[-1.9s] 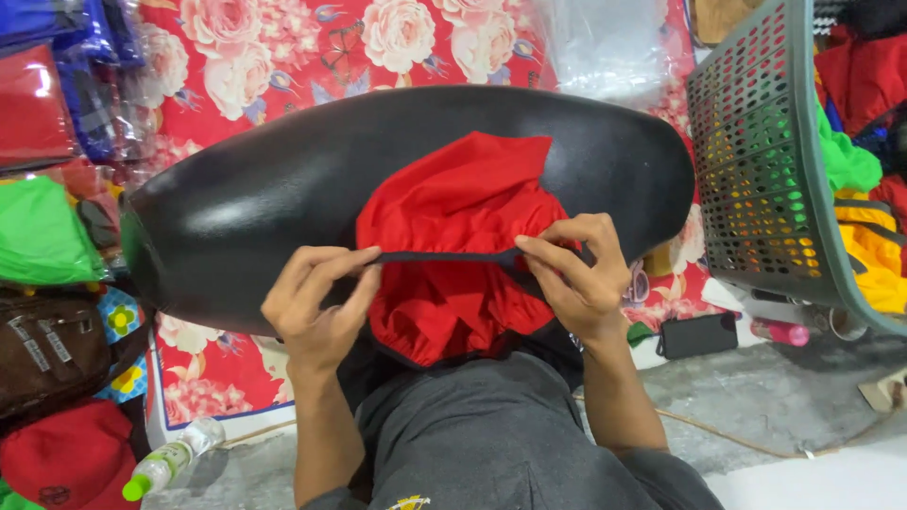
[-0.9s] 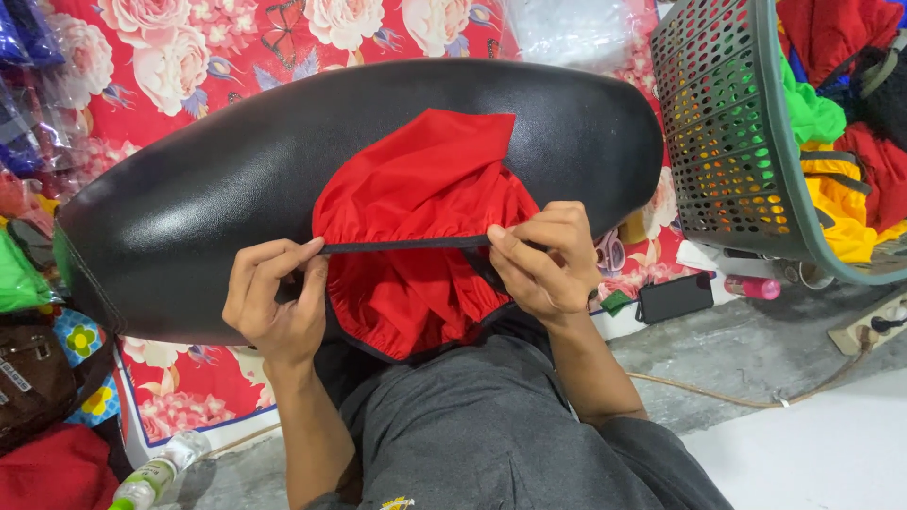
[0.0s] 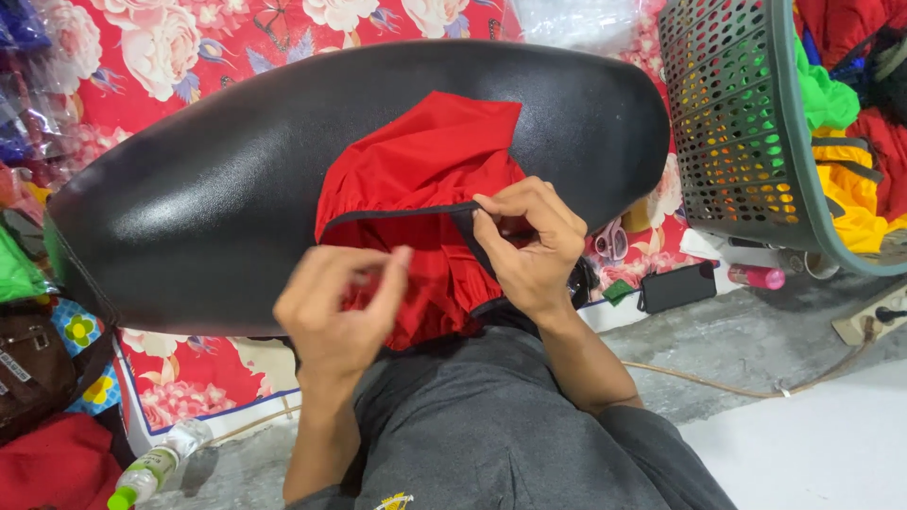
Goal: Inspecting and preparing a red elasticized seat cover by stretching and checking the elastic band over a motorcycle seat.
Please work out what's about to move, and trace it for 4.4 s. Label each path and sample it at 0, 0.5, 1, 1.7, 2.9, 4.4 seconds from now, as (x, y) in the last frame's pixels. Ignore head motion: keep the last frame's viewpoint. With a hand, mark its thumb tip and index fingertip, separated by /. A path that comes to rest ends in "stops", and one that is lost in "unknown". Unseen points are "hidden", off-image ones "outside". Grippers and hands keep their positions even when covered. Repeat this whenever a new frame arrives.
red seat cover with black elastic trim: (421, 213) (421, 214) (429, 230) (425, 225) (424, 227) (422, 232)
left hand: (397, 245)/(389, 254) (412, 250)/(405, 260) (402, 246)/(401, 243) (387, 231)/(391, 255) (386, 231)/(385, 239) (282, 261)/(302, 275)
right hand: (474, 203)/(479, 205) (471, 216)/(472, 217) (481, 234)/(476, 226) (449, 251)/(469, 241) (490, 240)/(476, 251) (545, 224)/(529, 231)

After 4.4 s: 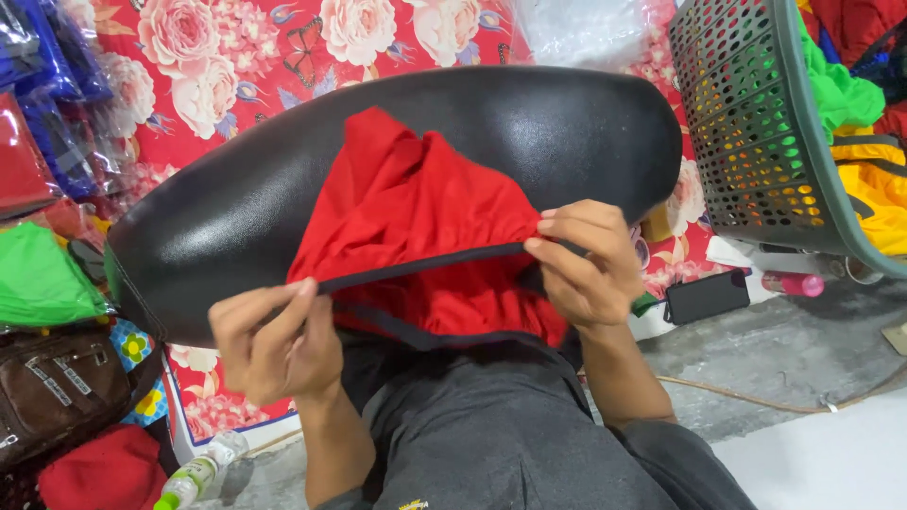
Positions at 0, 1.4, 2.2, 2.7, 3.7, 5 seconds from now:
left hand: (296, 273)/(314, 286) (363, 276)/(363, 274) (371, 286)/(367, 278) (349, 310)/(319, 241) (284, 260)/(305, 279) (314, 245)/(325, 281)
right hand: (541, 234)/(527, 242) (507, 276)/(495, 265) (523, 236)/(512, 239) (521, 227)/(531, 208) (549, 245)/(545, 248) (541, 193)/(540, 221)

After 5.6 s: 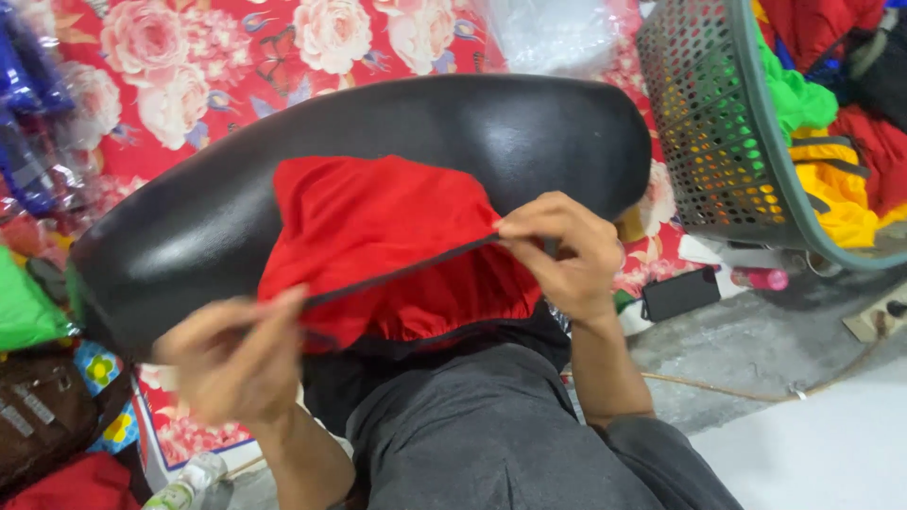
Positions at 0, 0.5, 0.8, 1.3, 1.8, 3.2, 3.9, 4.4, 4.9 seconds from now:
red seat cover with black elastic trim: (397, 252) (397, 241) (410, 234) (410, 248) (403, 251) (390, 251) (389, 247) (407, 249) (406, 246)
left hand: (287, 298)/(284, 298) (388, 307)/(346, 262) (438, 250)/(442, 261) (335, 260)/(348, 277) (267, 267)/(283, 283) (269, 276)/(297, 276) (374, 255)/(384, 273) (292, 285)/(301, 304) (255, 281)/(252, 297)
right hand: (503, 236)/(505, 234) (471, 248)/(479, 251) (476, 271)/(480, 275) (529, 240)/(510, 242) (529, 201)/(526, 205) (503, 230)/(510, 239) (491, 238)/(501, 245) (515, 224)/(512, 233) (538, 197)/(536, 206)

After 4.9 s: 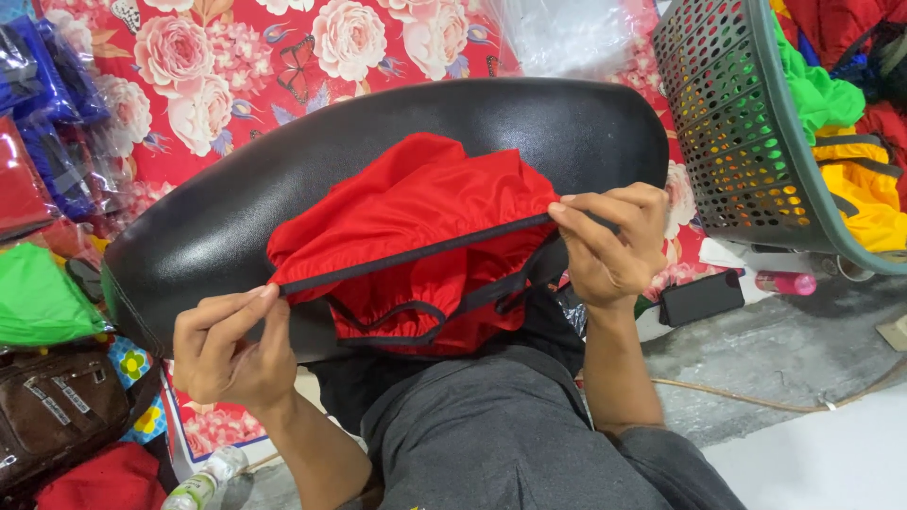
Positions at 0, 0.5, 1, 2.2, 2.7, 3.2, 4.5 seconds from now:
red seat cover with black elastic trim: (418, 245) (421, 247) (424, 250) (406, 239) (410, 234) (406, 237) (446, 254)
left hand: (273, 276)/(270, 291) (356, 282)/(364, 285) (326, 253)/(336, 282) (288, 278)/(285, 280) (412, 252)/(412, 253) (341, 243)/(338, 252) (341, 265)/(361, 289)
right hand: (549, 198)/(546, 207) (496, 245)/(491, 241) (527, 207)/(522, 232) (507, 228)/(507, 240) (488, 247)/(494, 242) (509, 249)/(500, 254) (539, 220)/(535, 249)

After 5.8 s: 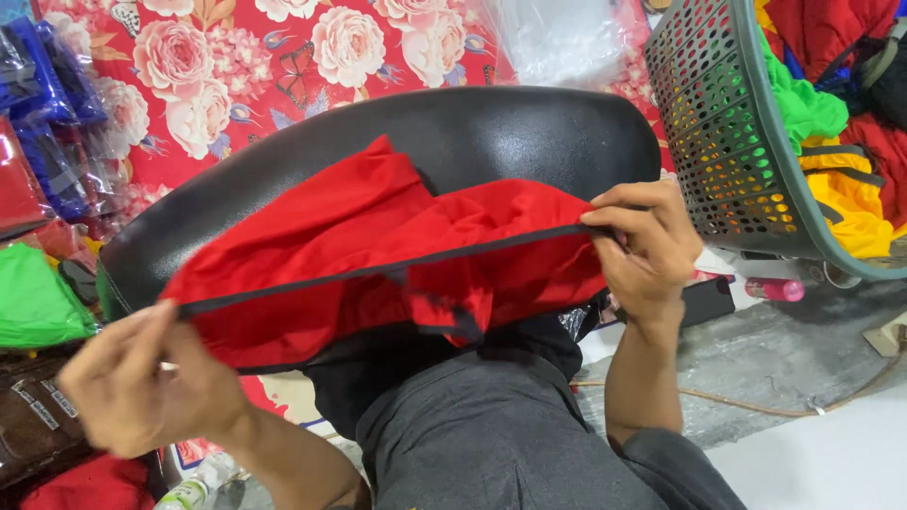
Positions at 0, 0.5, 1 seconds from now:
red seat cover with black elastic trim: (383, 258) (341, 272) (348, 171)
left hand: (154, 300)/(160, 300) outside (36, 280)/outside
right hand: (591, 221)/(587, 219) (711, 124)/(704, 141) (754, 72)/outside

